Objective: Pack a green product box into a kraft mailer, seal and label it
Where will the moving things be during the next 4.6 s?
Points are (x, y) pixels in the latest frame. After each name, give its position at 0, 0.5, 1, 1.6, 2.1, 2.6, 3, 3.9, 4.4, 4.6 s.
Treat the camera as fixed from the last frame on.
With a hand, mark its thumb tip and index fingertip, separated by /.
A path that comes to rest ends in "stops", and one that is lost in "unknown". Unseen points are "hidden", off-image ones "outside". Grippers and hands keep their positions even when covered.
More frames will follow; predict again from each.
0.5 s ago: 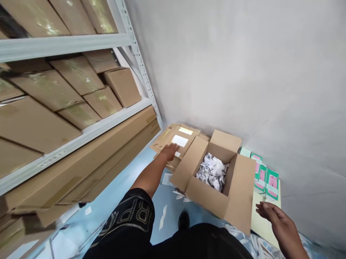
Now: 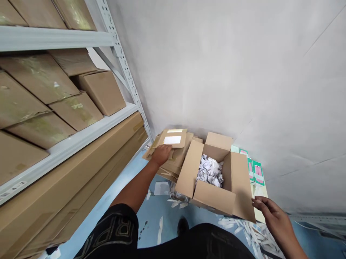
kraft mailer box with white labels: (172, 140) (182, 125) (296, 201) outside outside outside outside outside outside outside
left hand: (169, 151)/(172, 148) (159, 127)/(161, 129) (274, 194)/(271, 190) outside outside outside outside outside outside outside
right hand: (255, 201)/(254, 199) (251, 205)/(249, 203) outside/(325, 227) unknown

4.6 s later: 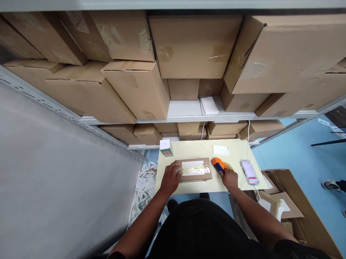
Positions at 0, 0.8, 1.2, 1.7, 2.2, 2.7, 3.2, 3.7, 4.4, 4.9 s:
kraft mailer box with white labels: (194, 170) (189, 179) (191, 178) (195, 177) (195, 178) (195, 171) (195, 170) (195, 171) (195, 164) (195, 170)
orange and blue tape dispenser: (221, 167) (191, 167) (191, 168) (197, 169) (196, 170) (229, 168) (226, 172) (222, 169) (224, 166) (224, 166)
left hand: (179, 172)/(181, 167) (171, 163)/(177, 169) (171, 167)/(172, 169) (174, 173)/(175, 171) (187, 185)/(187, 160) (184, 183)/(184, 159) (185, 183)/(185, 159) (182, 170)/(179, 157) (182, 187)/(179, 173) (179, 168)/(181, 167)
right hand: (221, 171)/(223, 173) (188, 166)/(198, 168) (189, 167)/(199, 169) (193, 167)/(203, 169) (192, 167)/(203, 170) (226, 164)/(237, 168) (218, 165)/(224, 169) (224, 172)/(226, 175) (208, 180)/(211, 168) (208, 162)/(206, 166)

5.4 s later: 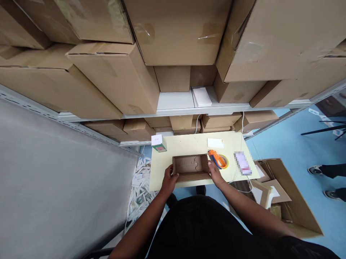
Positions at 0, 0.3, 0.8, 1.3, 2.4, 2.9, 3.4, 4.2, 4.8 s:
kraft mailer box with white labels: (191, 168) (190, 167) (190, 165) (190, 166) outside outside outside outside (183, 211)
small crumpled printed paper wad: hidden hidden hidden hidden hidden hidden hidden outside (174, 205)

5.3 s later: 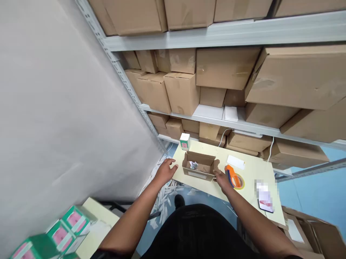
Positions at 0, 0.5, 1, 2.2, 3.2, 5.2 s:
kraft mailer box with white labels: (200, 165) (198, 162) (198, 162) (196, 167) (183, 171) outside
green and pink product box: (185, 142) (185, 137) (194, 145) (197, 168) (182, 174) outside
left hand: (176, 165)/(176, 161) (189, 139)/(184, 134) (183, 139)/(180, 137) (182, 161)/(185, 161) (166, 185)/(165, 179) outside
right hand: (213, 170)/(212, 170) (224, 184)/(225, 184) (213, 162)/(213, 163) (211, 175)/(213, 177) (195, 168)/(194, 165) outside

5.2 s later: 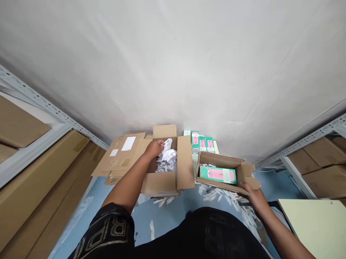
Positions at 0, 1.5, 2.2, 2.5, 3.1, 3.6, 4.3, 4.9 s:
kraft mailer box with white labels: (223, 173) outside outside outside outside outside outside outside
green and pink product box: (218, 175) outside outside outside outside hidden hidden hidden
crumpled white paper wad: (167, 145) outside outside outside outside hidden hidden hidden
left hand: (163, 148)/(164, 146) (326, 240)/(303, 220) outside outside outside outside outside outside
right hand: (242, 182)/(241, 181) outside outside outside outside outside outside outside

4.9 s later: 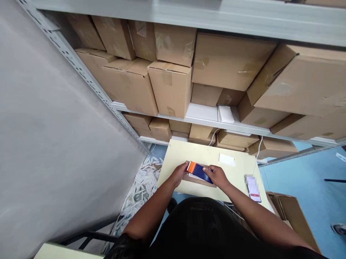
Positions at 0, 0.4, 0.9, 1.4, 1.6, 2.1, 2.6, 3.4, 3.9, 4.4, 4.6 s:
kraft mailer box with white labels: (199, 177) (198, 178) (199, 177) (202, 175) (202, 175) (202, 175) (201, 175) (203, 174) stops
orange and blue tape dispenser: (200, 172) (199, 172) (197, 173) (207, 177) (208, 177) (207, 176) (206, 176) (220, 176) (228, 179) (227, 177) (227, 176)
left hand: (188, 161)/(193, 166) (189, 165)/(190, 168) (190, 167)/(189, 169) (182, 165)/(181, 169) (183, 165)/(181, 169) (183, 170)/(182, 170) (186, 171)/(183, 167) (196, 182)/(194, 165) (197, 182)/(194, 165) (196, 180)/(194, 164) (193, 174)/(187, 162)
right hand: (203, 168)/(209, 176) (201, 168)/(207, 175) (199, 169)/(205, 175) (210, 175)/(218, 182) (210, 173)/(218, 181) (209, 173)/(216, 180) (208, 172)/(214, 179) (220, 171)/(228, 178) (227, 173)/(236, 178) unknown

